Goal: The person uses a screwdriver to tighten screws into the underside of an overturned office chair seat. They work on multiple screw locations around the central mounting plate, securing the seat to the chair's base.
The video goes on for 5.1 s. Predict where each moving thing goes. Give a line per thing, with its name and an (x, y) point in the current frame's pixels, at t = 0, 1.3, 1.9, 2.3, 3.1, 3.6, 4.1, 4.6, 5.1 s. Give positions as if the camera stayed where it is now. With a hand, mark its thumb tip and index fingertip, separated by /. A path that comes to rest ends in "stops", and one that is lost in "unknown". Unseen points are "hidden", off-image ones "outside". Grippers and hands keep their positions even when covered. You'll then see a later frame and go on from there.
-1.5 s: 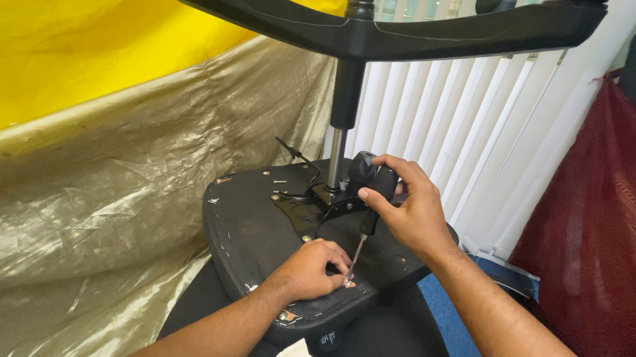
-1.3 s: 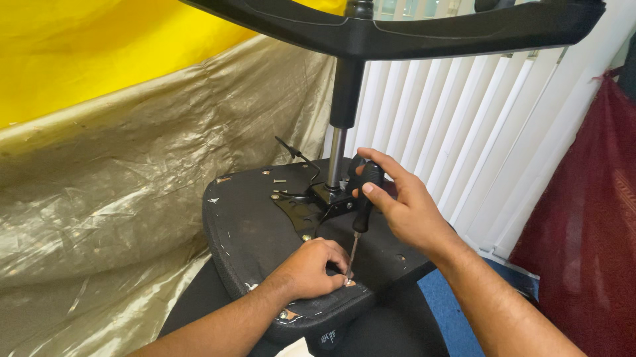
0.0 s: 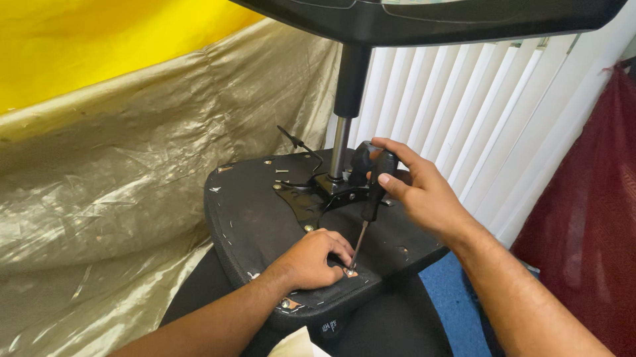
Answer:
left hand: (341, 273)/(349, 267) (355, 271)/(363, 250) (354, 270)/(363, 250) (353, 271)/(364, 250) (351, 271)/(363, 251) (351, 271)/(362, 250) (354, 273)/(362, 249) (360, 272)/(363, 244) (358, 270)/(366, 249)
right hand: (380, 178)/(371, 143) (374, 178)/(374, 138) (359, 179)/(361, 147) (354, 185)/(357, 152) (365, 192)/(373, 153) (377, 185)/(373, 144) (374, 183)/(374, 141) (368, 191)/(377, 155) (385, 180)/(375, 147)

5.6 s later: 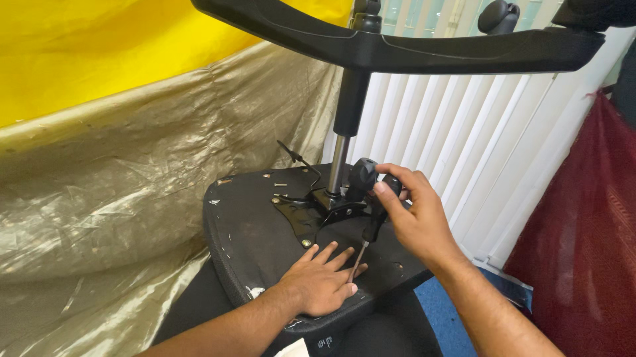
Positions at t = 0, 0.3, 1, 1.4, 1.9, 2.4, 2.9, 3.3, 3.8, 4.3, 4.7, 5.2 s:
right hand: (377, 188)/(378, 169) (382, 197)/(375, 168) (379, 200)/(373, 169) (371, 196)/(371, 167) (357, 203)/(360, 178) (384, 199)/(378, 169) (386, 196)/(379, 165) (364, 198)/(372, 173) (367, 205)/(374, 163) (376, 206)/(375, 164) (370, 206)/(376, 168) (374, 200)/(367, 163)

